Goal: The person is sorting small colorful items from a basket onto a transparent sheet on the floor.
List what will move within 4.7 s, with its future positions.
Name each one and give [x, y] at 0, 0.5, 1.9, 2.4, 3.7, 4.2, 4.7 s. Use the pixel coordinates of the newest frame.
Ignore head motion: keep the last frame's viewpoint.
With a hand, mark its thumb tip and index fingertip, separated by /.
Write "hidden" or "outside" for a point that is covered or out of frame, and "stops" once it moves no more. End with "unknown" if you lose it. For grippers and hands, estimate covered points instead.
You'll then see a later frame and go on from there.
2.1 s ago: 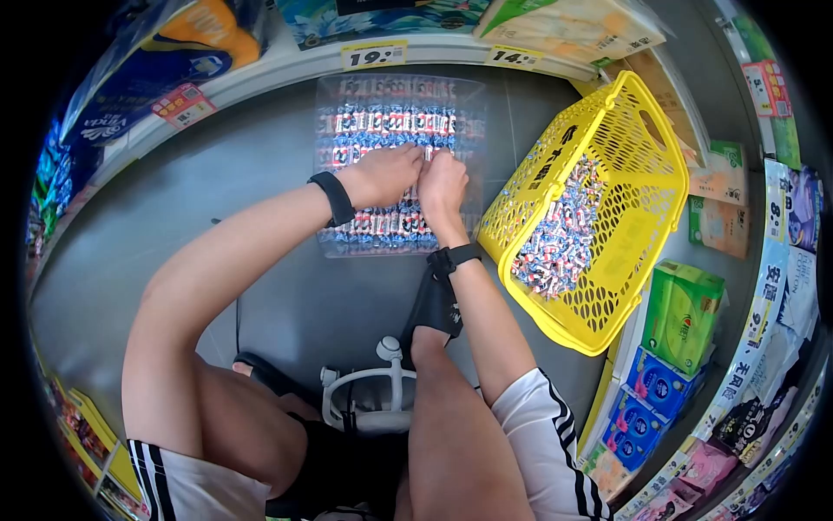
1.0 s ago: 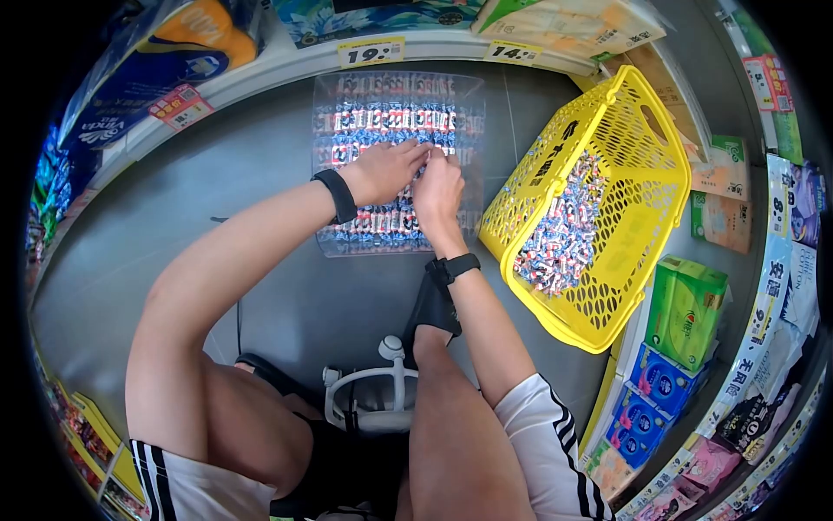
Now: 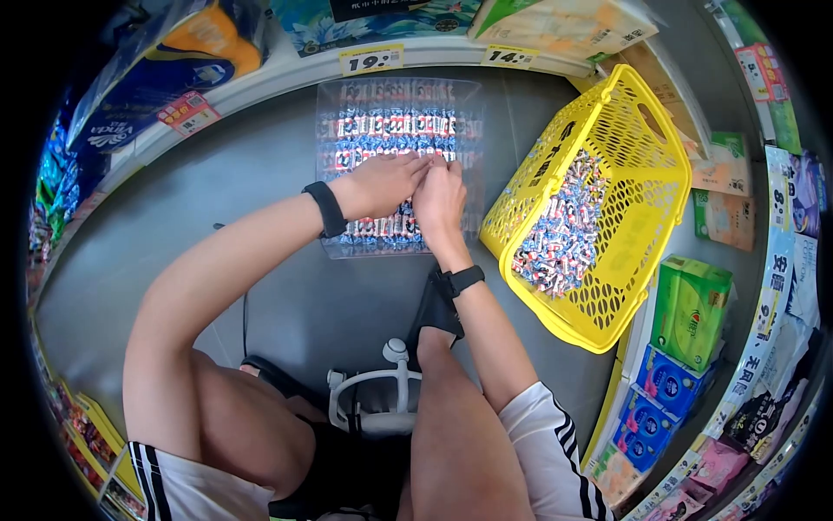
left hand: [394, 190]/[428, 156] [421, 222]/[433, 207] [550, 242]/[552, 239] [542, 248]/[542, 243] [561, 250]/[564, 240] [571, 236]/[595, 232] [555, 231]/[575, 216]
right hand: [430, 175]/[436, 161] [447, 227]/[450, 220] [587, 247]/[586, 226] [570, 240]/[561, 218] [583, 235]/[579, 229] [602, 240]/[594, 224] [578, 222]/[585, 208]

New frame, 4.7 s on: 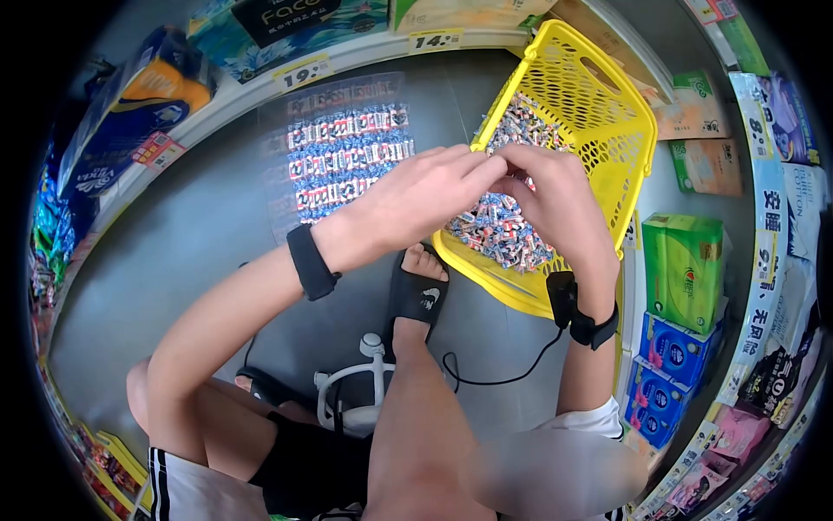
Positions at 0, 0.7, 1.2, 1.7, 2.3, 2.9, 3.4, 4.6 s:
small bunch of blue and white wrapped candies: hidden [380, 154] [330, 161] [369, 155] [375, 149] hidden hidden hidden
left hand: [474, 193]/[490, 173] [366, 154]/[377, 134] [313, 155]/[327, 138] [332, 169]/[357, 147] [354, 176]/[376, 147] [362, 175]/[378, 147] [363, 173]/[379, 146] [368, 174]/[381, 156]
right hand: [500, 180]/[503, 164] [401, 155]/[400, 146] [343, 160]/[341, 155] [376, 166]/[383, 165] [378, 158]/[383, 152] [375, 169]/[385, 149] stops

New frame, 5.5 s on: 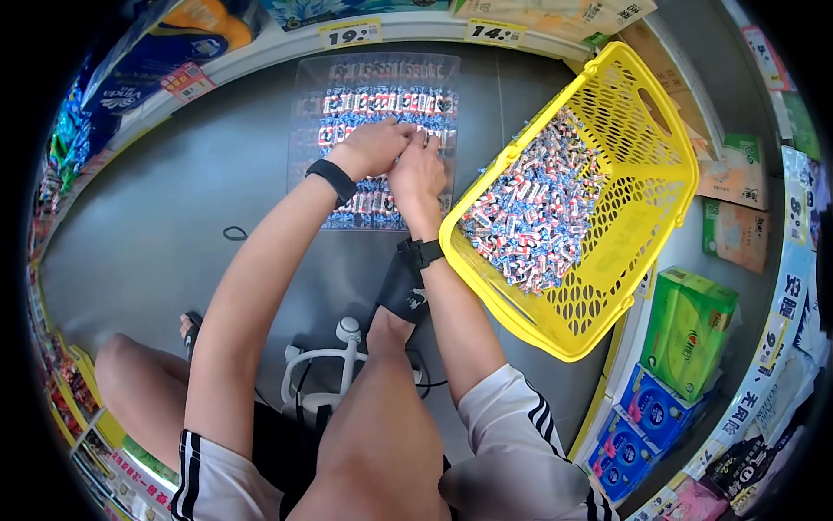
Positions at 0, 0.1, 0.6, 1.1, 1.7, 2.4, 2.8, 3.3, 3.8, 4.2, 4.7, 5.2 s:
left hand: [395, 152]/[410, 135] [394, 153]/[410, 136] [397, 152]/[411, 135] [397, 151]/[407, 140] [390, 156]/[419, 126] [380, 157]/[413, 130] [377, 161]/[411, 133] [389, 111]/[402, 103] [511, 191]/[536, 185] [549, 218]/[565, 221] [544, 215]/[554, 219] [540, 219]/[558, 217]
right hand: [396, 157]/[418, 135] [397, 157]/[419, 135] [401, 153]/[421, 134] [393, 157]/[420, 132] [403, 153]/[423, 133] [410, 159]/[424, 129] [409, 163]/[421, 129] [397, 203]/[405, 168] [540, 222]/[543, 213] [578, 226]/[588, 214] [563, 239]/[553, 224] [573, 260]/[560, 237]

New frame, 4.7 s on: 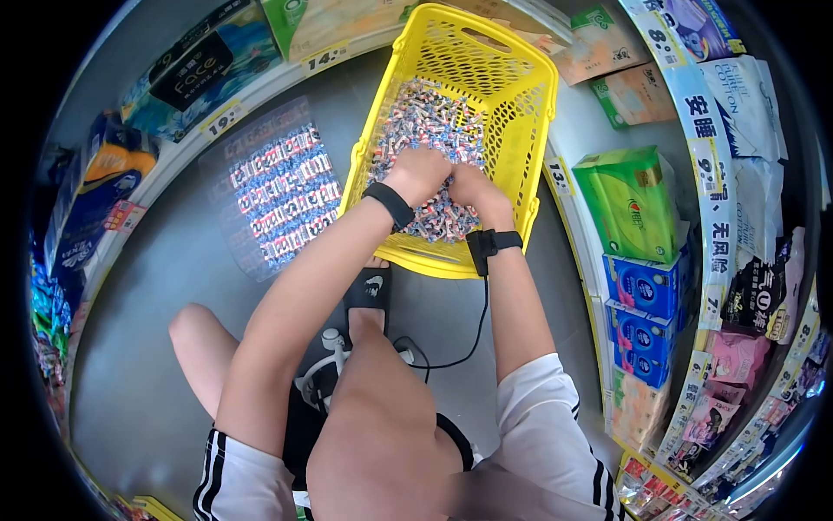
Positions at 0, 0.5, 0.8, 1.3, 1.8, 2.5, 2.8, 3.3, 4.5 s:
small bunch of blue and white wrapped candies: hidden [452, 180] [447, 171] [325, 169] [270, 181] [274, 166] [291, 168] [301, 170] [302, 173]
left hand: [426, 174]/[438, 172] [426, 179]/[441, 169] [417, 174]/[433, 162] [319, 177]/[314, 164] [268, 185]/[258, 173] [269, 170]/[261, 150] [276, 173]/[278, 137] [284, 204]/[298, 178] [292, 214]/[297, 184]
right hand: [454, 184]/[442, 177] [468, 196]/[451, 183] [470, 189]/[439, 175] [346, 176]/[330, 173] [270, 175]/[263, 170] [279, 170]/[285, 160] [291, 168]/[300, 163] [311, 171]/[314, 163] [301, 190]/[302, 168]

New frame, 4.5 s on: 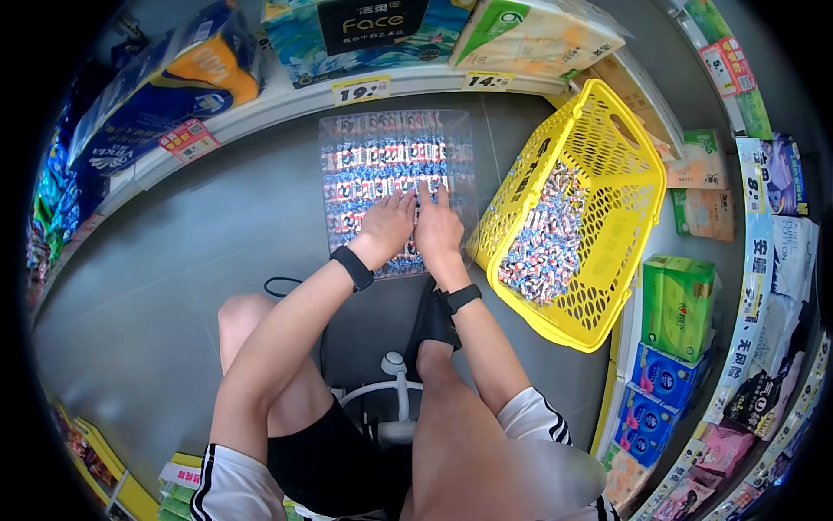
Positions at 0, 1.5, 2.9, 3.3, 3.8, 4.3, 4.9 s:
small bunch of blue and white wrapped candies: hidden hidden hidden [551, 210] [539, 207] [568, 209] [510, 187]
left hand: [397, 225]/[411, 195] [397, 214]/[412, 181] [564, 225]/[566, 226] [532, 234]/[528, 233] [531, 239]/[531, 235] [544, 234]/[554, 222] [514, 178]/[523, 162]
right hand: [419, 204]/[424, 181] [417, 202]/[421, 174] [573, 256]/[573, 245] [550, 217]/[542, 200] [534, 211]/[530, 202] [570, 202]/[569, 199] [538, 158]/[533, 152]

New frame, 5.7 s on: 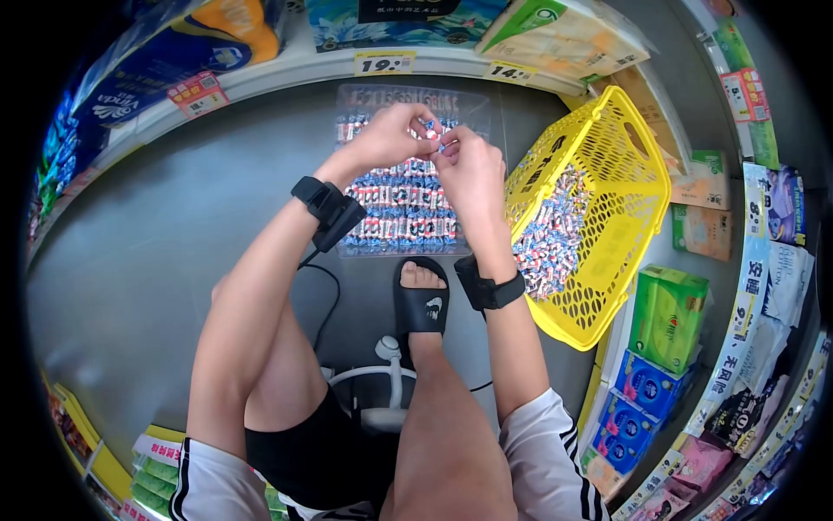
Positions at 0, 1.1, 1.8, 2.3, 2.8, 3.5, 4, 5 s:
small bunch of blue and white wrapped candies: [436, 137] [447, 162] stops
left hand: [436, 143]/[436, 130] [424, 182]/[444, 162] [415, 194]/[444, 167] [417, 193]/[444, 167] [416, 195]/[444, 165] [410, 204]/[433, 170] [410, 205]/[430, 169] [402, 204]/[407, 166]
right hand: [439, 150]/[449, 140] [449, 170]/[453, 170] [438, 180]/[444, 178] [434, 187]/[447, 173] [433, 193]/[451, 172] [435, 201]/[451, 185] [435, 192]/[453, 170] [432, 199]/[432, 166]

